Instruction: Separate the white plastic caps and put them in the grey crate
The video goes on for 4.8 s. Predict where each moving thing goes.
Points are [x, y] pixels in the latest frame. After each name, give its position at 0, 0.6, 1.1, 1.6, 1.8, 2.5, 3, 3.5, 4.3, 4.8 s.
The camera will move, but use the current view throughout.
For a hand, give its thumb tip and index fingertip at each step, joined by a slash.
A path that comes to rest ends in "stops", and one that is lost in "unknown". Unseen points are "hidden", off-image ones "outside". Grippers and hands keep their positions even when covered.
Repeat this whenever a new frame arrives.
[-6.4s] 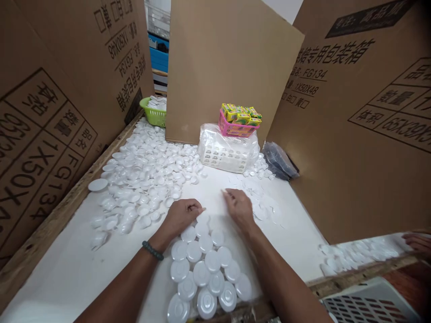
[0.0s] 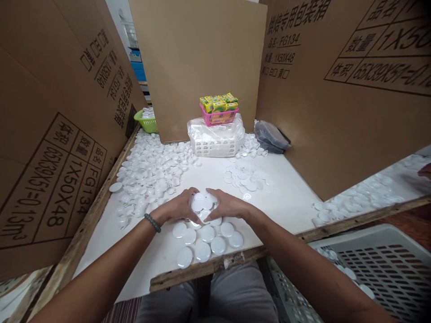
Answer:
bunch of white plastic caps: [203, 205] [231, 193] outside outside outside hidden hidden hidden hidden hidden
bunch of white plastic caps: [207, 242] [207, 242] [207, 242] [207, 242] [207, 242] [205, 233] [204, 218] [261, 219] outside outside
left hand: [202, 223]/[201, 196] [232, 210]/[228, 185] outside/[382, 303] outside/[335, 259] [205, 264]/[205, 209] [198, 262]/[201, 206] [202, 236]/[201, 204] [265, 241]/[262, 197] unknown
right hand: [208, 222]/[204, 193] [236, 207]/[232, 184] unknown

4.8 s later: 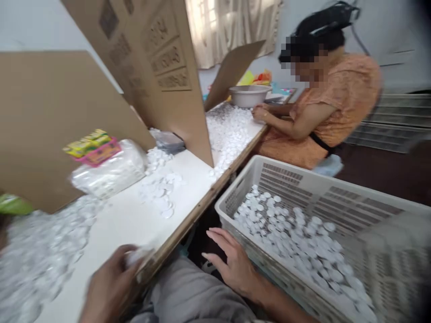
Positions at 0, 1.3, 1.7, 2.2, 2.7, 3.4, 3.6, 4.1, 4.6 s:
white plastic cap: hidden hidden hidden hidden [94, 265] [82, 271] [78, 276] [74, 281] [74, 283]

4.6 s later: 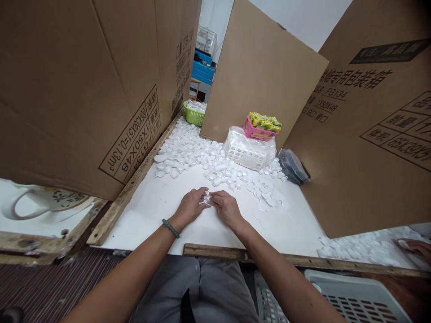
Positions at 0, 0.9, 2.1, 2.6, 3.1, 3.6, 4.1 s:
white plastic cap: [206, 199] [211, 204] [216, 208] [213, 215] stops
left hand: [209, 204]/[210, 190] [212, 205]/[208, 200] [215, 208]/[212, 201] [218, 203]/[217, 194] [220, 200]/[220, 199] [214, 197]/[213, 188] [210, 196]/[212, 186]
right hand: [212, 200]/[207, 203] [208, 210]/[209, 202] [218, 211]/[219, 204] [223, 203]/[221, 203] [228, 201]/[225, 199] [217, 183]/[216, 183] [216, 193]/[215, 198]

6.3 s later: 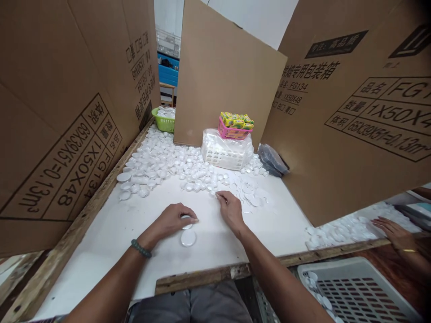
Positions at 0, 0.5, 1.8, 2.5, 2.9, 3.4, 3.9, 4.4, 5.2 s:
white plastic cap: hidden [205, 209] [202, 208] [203, 211] [200, 212] [200, 209] [197, 210] [195, 212] [184, 226]
left hand: [196, 219]/[197, 222] [211, 214]/[211, 205] [209, 216]/[208, 200] [205, 211]/[205, 204] [201, 209]/[195, 208] [201, 206]/[195, 206] [202, 207]/[196, 208] [200, 211]/[196, 208] [203, 218]/[201, 207]
right hand: [218, 195]/[213, 194] [216, 203]/[213, 193] [210, 211]/[205, 214] [209, 204]/[208, 204] [200, 216]/[199, 207] [198, 214]/[199, 205] [193, 214]/[196, 210] [194, 217]/[193, 210] [218, 202]/[214, 200]

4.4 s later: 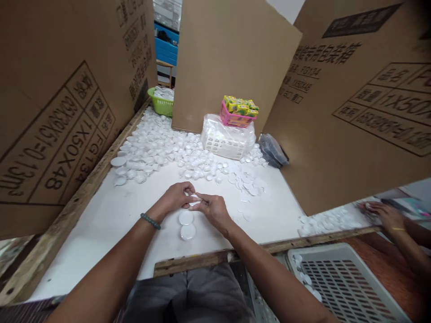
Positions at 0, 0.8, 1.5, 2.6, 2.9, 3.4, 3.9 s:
white plastic cap: [195, 200] [183, 215] stops
left hand: [199, 199]/[195, 196] [202, 206]/[200, 195] [203, 202]/[203, 194] [203, 196]/[197, 193] [202, 196]/[193, 191] [202, 194]/[194, 192] [204, 198]/[194, 195]
right hand: [193, 204]/[192, 198] [218, 191]/[214, 189] [211, 195]/[208, 199] [203, 200]/[200, 190] [198, 203]/[200, 201] [197, 203]/[198, 196] [195, 206]/[200, 200]

